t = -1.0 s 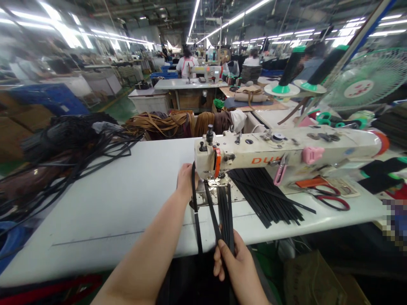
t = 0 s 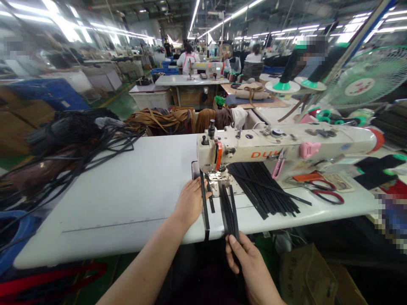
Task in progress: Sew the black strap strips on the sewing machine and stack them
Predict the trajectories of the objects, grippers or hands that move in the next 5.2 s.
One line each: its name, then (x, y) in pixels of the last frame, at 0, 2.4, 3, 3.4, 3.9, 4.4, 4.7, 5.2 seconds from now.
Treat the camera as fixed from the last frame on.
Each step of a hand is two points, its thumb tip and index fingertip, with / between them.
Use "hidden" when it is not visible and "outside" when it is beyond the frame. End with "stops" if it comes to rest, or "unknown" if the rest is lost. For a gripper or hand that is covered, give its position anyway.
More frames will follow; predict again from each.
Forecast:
long joined black strap: (205, 206) hidden (196, 196) (197, 196) (198, 196) (198, 199) (202, 201) (202, 198)
right hand: (227, 232)/(226, 243) (217, 225)/(218, 224) (216, 223)/(219, 225) (217, 222)/(218, 221) (219, 226)/(218, 226) (228, 234)/(225, 244) (227, 235)/(226, 243) (228, 234)/(223, 239)

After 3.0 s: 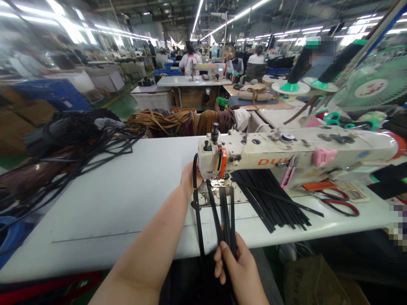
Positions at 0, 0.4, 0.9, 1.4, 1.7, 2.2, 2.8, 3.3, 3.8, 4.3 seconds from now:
bunch of black strap strips: (227, 232) (227, 234) (229, 236) (234, 238) (235, 242) (235, 244) (234, 242) (229, 240) (227, 236) (226, 234)
long joined black strap: (196, 203) (197, 204) (198, 204) (199, 207) (204, 209) (203, 206) stops
right hand: (219, 237)/(221, 237) (219, 236)/(221, 232) (222, 241)/(220, 239) (232, 250)/(228, 261) (231, 251)/(229, 259) (232, 251)/(225, 254) (231, 252)/(225, 249) (224, 247)/(221, 237) (220, 239)/(221, 232) (219, 236)/(221, 233)

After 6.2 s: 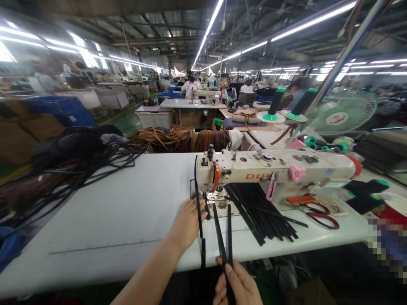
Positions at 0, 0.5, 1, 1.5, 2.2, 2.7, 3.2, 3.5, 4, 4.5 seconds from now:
bunch of black strap strips: (226, 250) (225, 251) (224, 251) (220, 249) (219, 247) (219, 245) (219, 243) (219, 242) (219, 242) (219, 246)
long joined black strap: (199, 213) (199, 216) (199, 216) (182, 214) (171, 234) (183, 229) (193, 225) (193, 225) (193, 224) (197, 223)
left hand: (204, 211)/(207, 203) (204, 211)/(207, 202) (204, 209)/(205, 199) (199, 213)/(202, 221) (194, 260)/(196, 267) unknown
right hand: (226, 261)/(215, 261) (224, 261)/(217, 269) (222, 261)/(215, 268) (217, 252)/(216, 247) (215, 248)/(214, 242) (214, 245)/(215, 241) (213, 244)/(215, 240) (214, 242)/(215, 240) (214, 241)/(216, 239) (213, 244)/(217, 240)

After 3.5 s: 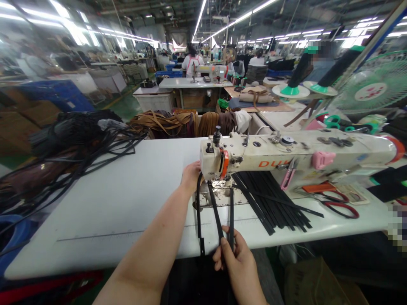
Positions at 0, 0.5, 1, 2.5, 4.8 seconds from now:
bunch of black strap strips: (226, 231) (226, 231) (226, 235) (234, 235) (218, 221)
long joined black strap: (198, 212) (198, 210) (203, 211) (200, 210) (197, 203)
left hand: (204, 173)/(208, 172) (204, 174)/(206, 173) (207, 192)/(208, 189) (208, 199)/(212, 193) (204, 169)/(207, 167)
right hand: (221, 232)/(222, 227) (221, 231)/(222, 227) (221, 235)/(223, 228) (235, 243)/(230, 236) (220, 229)/(217, 218)

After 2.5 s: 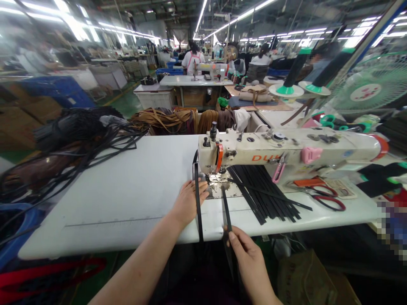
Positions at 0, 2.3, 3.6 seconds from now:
bunch of black strap strips: (228, 224) (214, 211) (210, 189)
left hand: (205, 191)/(210, 186) (202, 164)/(206, 162) (207, 191)/(210, 184)
right hand: (229, 230)/(225, 225) (216, 218)/(214, 209) (267, 207)/(262, 200)

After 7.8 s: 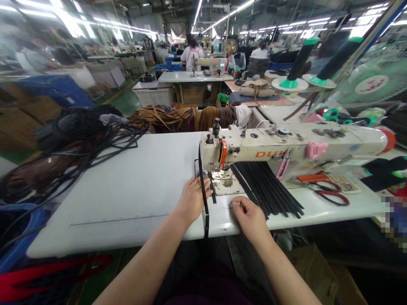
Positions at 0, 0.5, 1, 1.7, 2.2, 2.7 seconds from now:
single black strap strip: (212, 188) (211, 178) hidden hidden hidden hidden
left hand: (210, 190)/(213, 182) (210, 189)/(213, 182) (212, 189)/(213, 180) (202, 164)/(205, 160) unknown

